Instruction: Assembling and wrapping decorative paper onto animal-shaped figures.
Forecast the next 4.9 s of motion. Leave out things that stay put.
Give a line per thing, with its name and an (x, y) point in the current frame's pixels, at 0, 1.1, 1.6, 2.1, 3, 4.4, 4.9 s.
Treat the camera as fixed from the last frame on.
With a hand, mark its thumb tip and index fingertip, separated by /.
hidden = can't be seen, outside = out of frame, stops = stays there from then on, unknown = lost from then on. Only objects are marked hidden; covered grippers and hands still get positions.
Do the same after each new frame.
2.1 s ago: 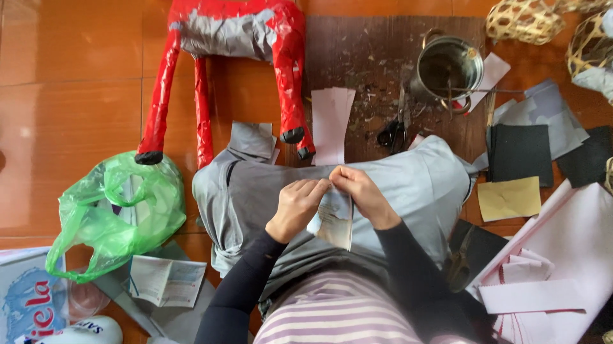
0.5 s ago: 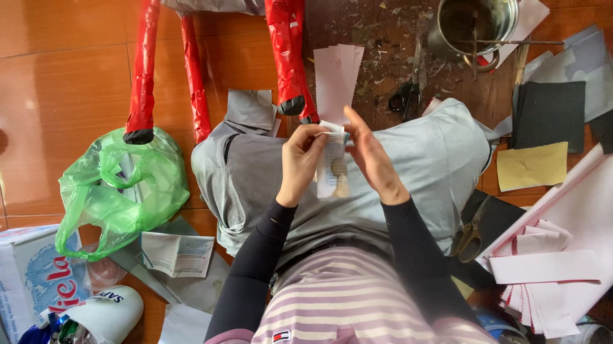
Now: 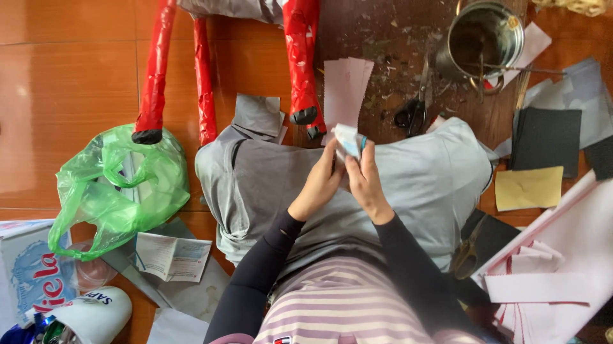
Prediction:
red paper horse figure: (239, 6) (239, 6) outside (265, 36) (276, 41) (336, 98) (336, 96)
printed paper scrap: (348, 145) (319, 156) (266, 135) (268, 120) hidden hidden hidden
left hand: (340, 166)/(334, 135) (316, 159)/(319, 147) (276, 142)/(267, 133) (269, 127)/(256, 118) (328, 112)/(328, 109) (168, 87)/(156, 75) (175, 88)/(159, 69)
right hand: (350, 155)/(351, 142) (330, 157)/(325, 157) (286, 108)/(280, 74) (389, 135)/(403, 103) (394, 156)/(407, 124) (500, 86)/(494, 68) (505, 83)/(496, 65)

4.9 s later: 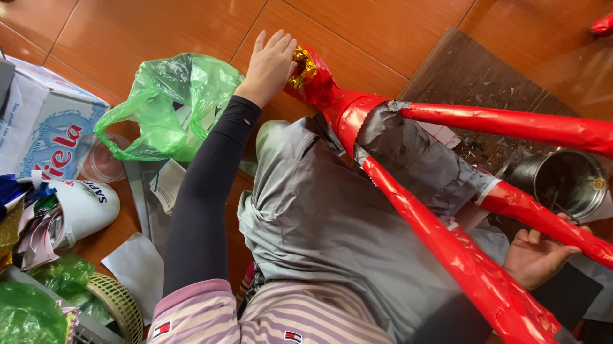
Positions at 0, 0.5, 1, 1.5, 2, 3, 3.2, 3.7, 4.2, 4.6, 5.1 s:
left hand: (294, 63)/(293, 39) (298, 48)/(298, 45) (300, 45)/(298, 46) (298, 52)/(301, 48) (293, 74)/(303, 44) (292, 60)/(279, 36) (292, 60)/(279, 35) (292, 57)/(294, 30) (292, 53)/(296, 40) (293, 48)/(295, 36) (290, 60)/(289, 30)

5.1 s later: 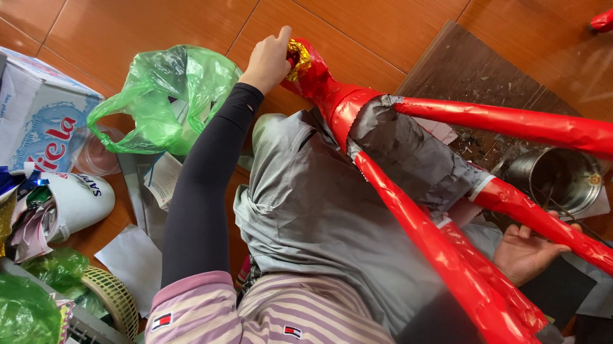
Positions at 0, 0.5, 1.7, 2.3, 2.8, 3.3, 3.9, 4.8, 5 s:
red paper horse figure: (407, 153) (413, 142) outside stops
red paper strip with pale back: hidden hidden hidden hidden hidden hidden hidden (538, 229) (573, 248)
left hand: (286, 62)/(285, 31) (360, 201)/(381, 154) (294, 86)/(291, 80) (392, 191)/(389, 187) (380, 215)/(380, 209) (379, 219)/(374, 209) (383, 219)/(375, 209) (393, 207)/(367, 209) (387, 210)/(362, 207)
right hand: (567, 252)/(572, 230) (570, 236)/(561, 211) (409, 140)/(414, 133) (432, 196)/(438, 187) (496, 218)/(497, 216) (537, 228)/(549, 224) (547, 223)/(548, 225) (534, 232)/(534, 233) (557, 247)/(553, 250)

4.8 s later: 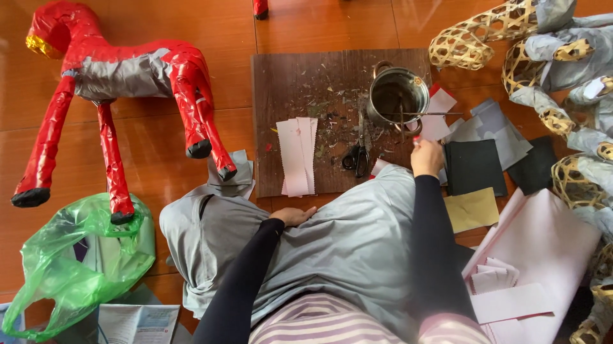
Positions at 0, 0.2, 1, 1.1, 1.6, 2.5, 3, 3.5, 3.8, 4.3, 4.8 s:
red paper strip with pale back: (418, 141) (444, 136) (286, 158) (284, 157) (282, 169) stops
glue brush: (401, 117) (401, 117) (401, 117) (412, 115) (377, 133) (278, 162) (296, 201) (306, 206) (293, 170) (287, 156) (277, 162)
left hand: (316, 208)/(303, 224) (315, 213)/(299, 225) (282, 175)/(285, 166) (280, 174)/(284, 165) (277, 176)/(283, 174) (280, 179)/(284, 179) stops
right hand: (417, 145)/(419, 146) (436, 144)/(437, 147) (400, 135)/(404, 124) (412, 138)/(417, 122) (379, 147)/(372, 140) (302, 179)/(293, 171) (317, 221)/(312, 210) (329, 230)/(323, 216) (317, 200)/(308, 181) (306, 182)/(297, 167) (296, 183)/(289, 170)

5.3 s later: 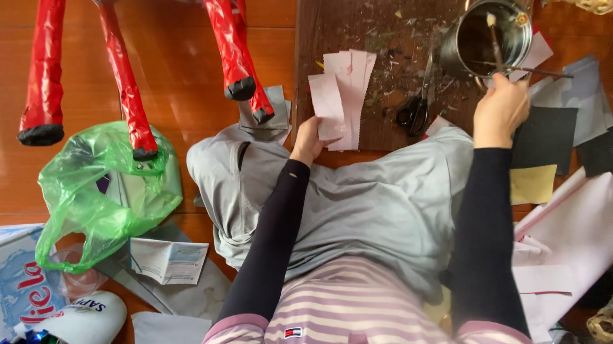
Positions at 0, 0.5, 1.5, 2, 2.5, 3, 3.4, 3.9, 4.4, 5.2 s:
red paper horse figure: (134, 8) (134, 8) outside outside outside outside outside outside outside outside
red paper strip with pale back: (327, 105) (325, 108) (328, 136) (329, 175) (363, 123) outside outside outside outside outside
glue brush: (496, 48) (489, 74) stops
left hand: (319, 118)/(329, 115) (316, 119)/(325, 115) (213, 35)/(165, 5) (260, 55)/outside (319, 122)/(284, 72) (305, 76)/(264, 23) outside outside (319, 0)/outside (319, 21)/(319, 7)
right hand: (482, 85)/(482, 83) (354, 139)/(339, 134) (344, 139)/(345, 136) (347, 194)/(348, 189) (384, 81)/(388, 80) outside outside outside outside outside/(351, 2)

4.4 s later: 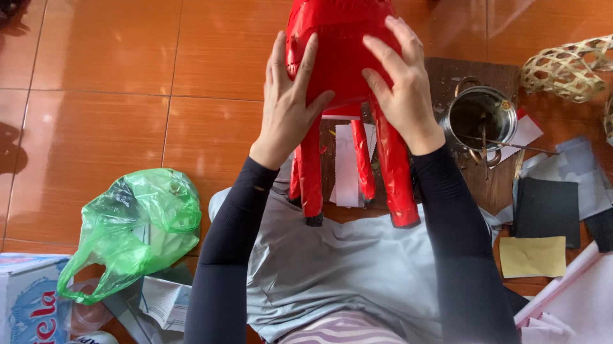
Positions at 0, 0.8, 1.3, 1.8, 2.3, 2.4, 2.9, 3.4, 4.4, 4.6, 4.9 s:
red paper strip with pale back: (343, 76) (342, 65) (347, 64) (351, 65) (355, 66) (355, 66) (349, 73) (347, 76) (341, 69) (339, 67) (348, 63)
left hand: (331, 93)/(315, 41) (330, 107)/(330, 98) (329, 104)/(330, 97) (332, 83)/(339, 55) (333, 80)/(337, 44) (333, 81)/(336, 45) (314, 144)/(300, 114) (310, 151)/(312, 134) (305, 153)/(309, 143) (301, 151)/(306, 138) (296, 124)/(270, 80)
right hand: (363, 70)/(366, 42) (348, 91)/(354, 96) (368, 91)/(376, 94) (366, 41)/(378, 41) (366, 35)/(384, 33) (368, 32)/(386, 27) (353, 115)/(349, 114) (351, 79)/(338, 82) (322, 87)/(324, 77) (328, 93)/(328, 84) (404, 73)/(410, 66)

